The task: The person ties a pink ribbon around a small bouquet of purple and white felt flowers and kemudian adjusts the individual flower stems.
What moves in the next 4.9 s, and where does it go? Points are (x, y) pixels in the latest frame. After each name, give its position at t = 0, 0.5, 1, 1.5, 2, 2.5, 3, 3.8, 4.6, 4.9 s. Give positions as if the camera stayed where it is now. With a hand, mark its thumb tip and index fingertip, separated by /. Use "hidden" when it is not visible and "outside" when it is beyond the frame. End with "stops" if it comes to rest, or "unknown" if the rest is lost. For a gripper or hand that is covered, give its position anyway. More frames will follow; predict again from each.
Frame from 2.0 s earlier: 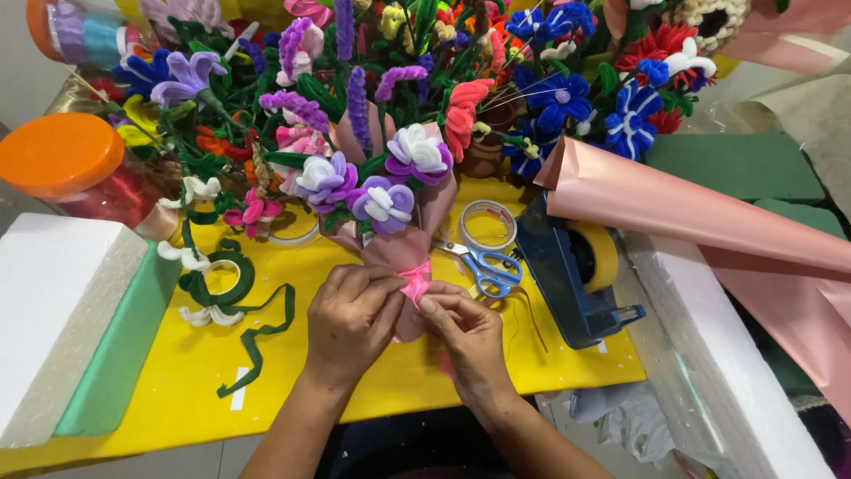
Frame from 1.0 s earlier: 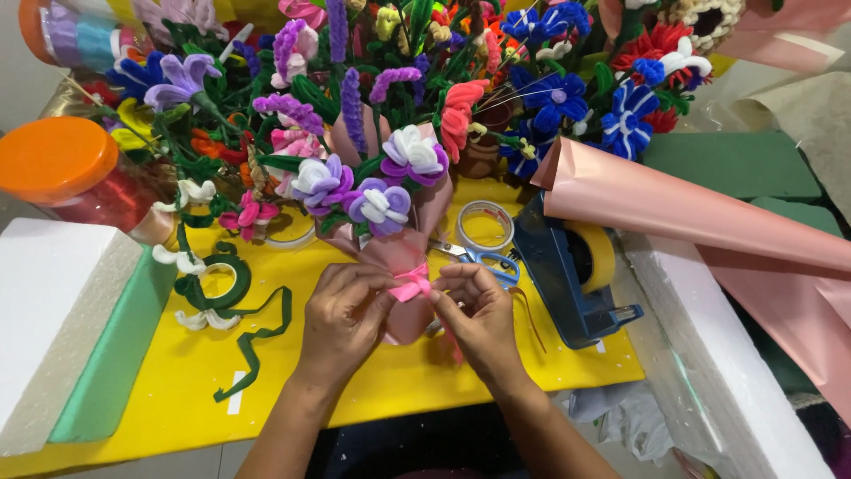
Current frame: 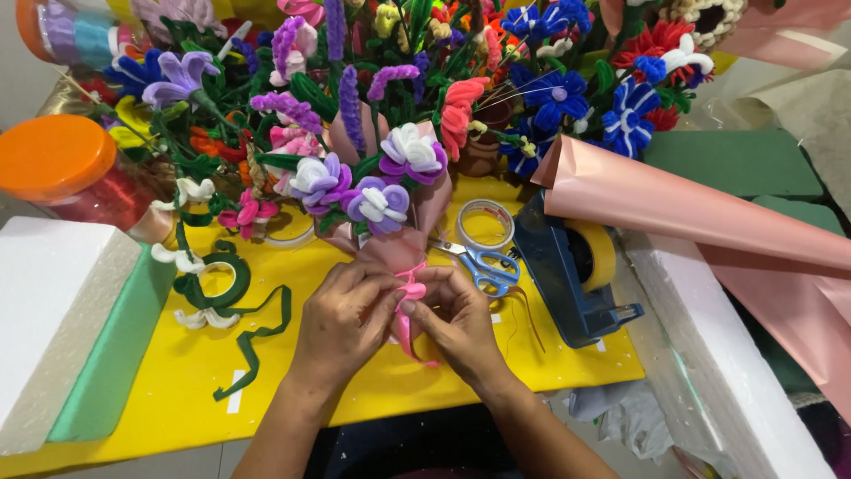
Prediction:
left hand: (402, 291)/(400, 288) (391, 292)/(391, 288) (397, 299)/(400, 276) (406, 294)/(404, 281) (400, 292)/(403, 273) (403, 296)/(395, 271) (404, 287)/(399, 272) (401, 297)/(402, 285) stops
right hand: (400, 304)/(412, 274) (426, 294)/(405, 294) (415, 301)/(418, 276) (415, 300)/(420, 293) (415, 302)/(416, 274) (404, 274)/(406, 267) (410, 272)/(406, 270) (438, 310)/(432, 303) (415, 303)/(416, 286) (412, 316)/(410, 311)

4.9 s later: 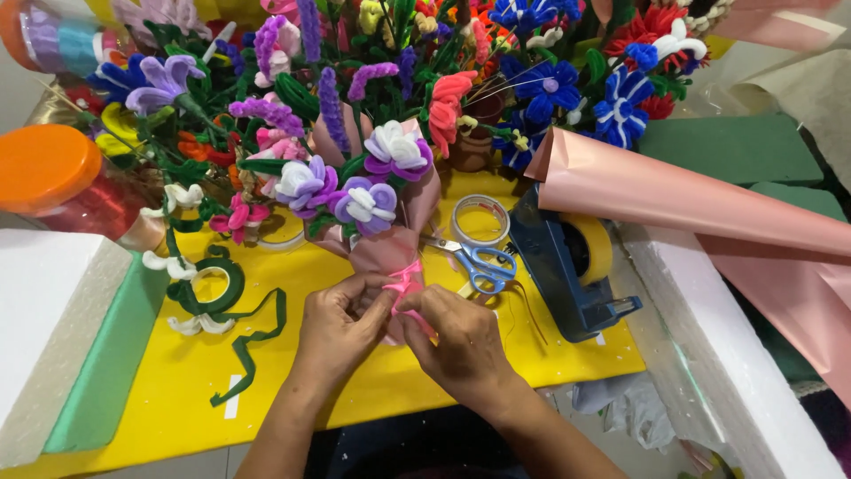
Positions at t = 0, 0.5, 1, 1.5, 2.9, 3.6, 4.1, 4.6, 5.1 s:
left hand: (395, 294)/(400, 288) (391, 297)/(399, 287) (404, 305)/(366, 280) (415, 314)/(377, 279) (405, 297)/(377, 273) (398, 283)/(401, 277) (412, 300)/(408, 277) (398, 287)/(407, 275) (388, 278)/(390, 276)
right hand: (407, 314)/(404, 309) (405, 284)/(395, 284) (406, 289)/(403, 284) (413, 285)/(410, 280) (418, 279)/(415, 282) (426, 292)/(417, 285) (412, 306)/(400, 299) (413, 284)/(403, 273) (411, 275)/(404, 277)

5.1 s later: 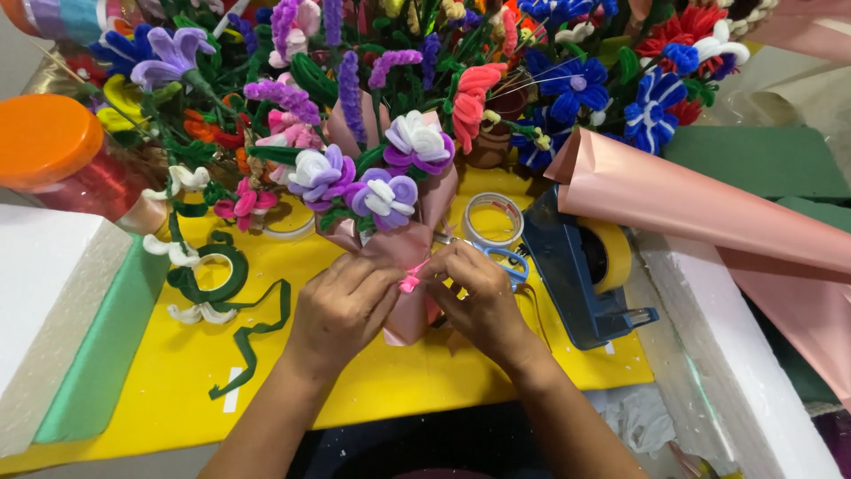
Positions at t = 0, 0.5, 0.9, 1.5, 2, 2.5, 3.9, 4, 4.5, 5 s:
left hand: (400, 279)/(402, 277) (403, 280)/(411, 272) (400, 286)/(407, 281) (400, 277)/(404, 280) (403, 286)/(413, 281) (398, 276)/(407, 270) (394, 276)/(386, 280) (390, 275)/(387, 276) (400, 267)/(398, 269) (405, 296)/(410, 279)

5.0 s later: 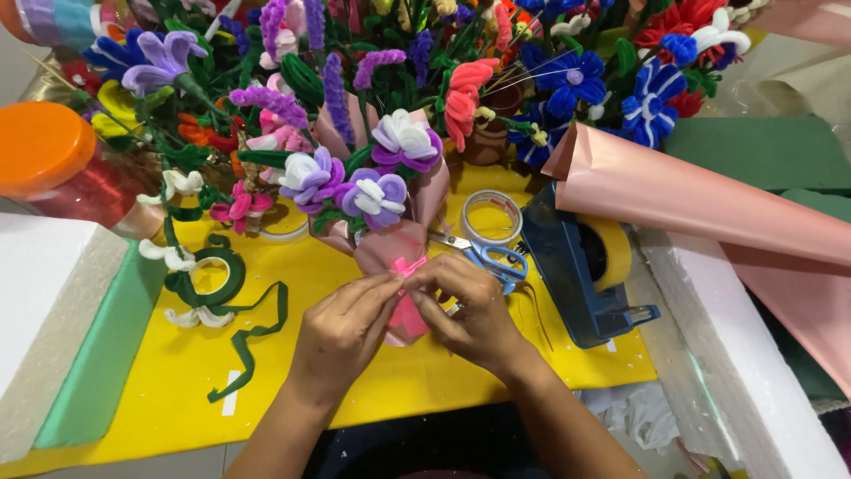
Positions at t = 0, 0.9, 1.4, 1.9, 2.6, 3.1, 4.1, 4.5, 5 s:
left hand: (398, 297)/(402, 280) (390, 290)/(384, 286) (386, 293)/(376, 282) (379, 283)/(374, 278) (383, 290)/(372, 278) (381, 286)/(378, 285) (386, 298)/(371, 283) (385, 283)/(381, 273) (384, 279)/(383, 274)
right hand: (412, 291)/(408, 291) (431, 263)/(433, 265) (452, 260)/(443, 251) (417, 297)/(434, 297) (391, 320)/(416, 342) (410, 273)/(412, 267) (419, 318)/(431, 325) (394, 303)/(389, 306) (399, 294)/(393, 301)

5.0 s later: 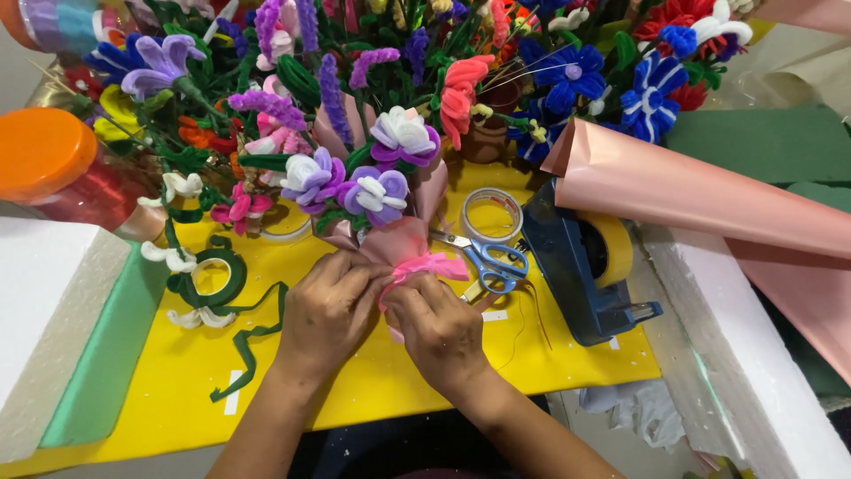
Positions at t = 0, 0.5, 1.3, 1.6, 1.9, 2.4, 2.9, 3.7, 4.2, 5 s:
pink satin ribbon: (415, 266) (416, 268) (408, 268) (403, 271) (400, 271) (397, 269) (396, 291) (387, 246) (384, 252) (373, 252)
purple and white flower bouquet in pink wrap: (374, 193) (373, 191) (371, 191) (372, 191) (372, 192) (365, 192) (370, 205) (377, 169) (370, 176) (368, 176)
left hand: (382, 275)/(381, 271) (384, 275)/(382, 271) (388, 279)/(383, 275) (390, 285)/(374, 291) (377, 274)/(372, 279) (370, 285)/(366, 285) (371, 313)/(365, 316) (355, 248)/(358, 252) (353, 254)/(352, 253) (353, 257)/(347, 255)
right hand: (397, 291)/(391, 298) (393, 292)/(391, 295) (440, 248)/(441, 244) (420, 253)/(425, 249) (421, 261)/(421, 256) (425, 268)/(427, 257) (415, 293)/(421, 274) (418, 241)/(421, 241) (443, 259)/(448, 224) (390, 249)/(388, 242)

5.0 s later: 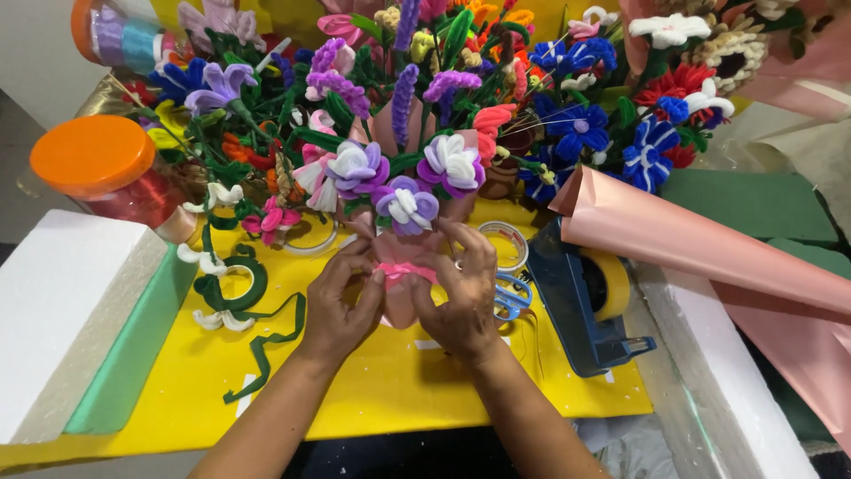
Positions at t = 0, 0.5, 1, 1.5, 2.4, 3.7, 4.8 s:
right hand: (415, 268)/(415, 261) (427, 271)/(437, 263) (429, 276)/(434, 275) (400, 276)/(407, 279) (404, 274)/(412, 281) stops

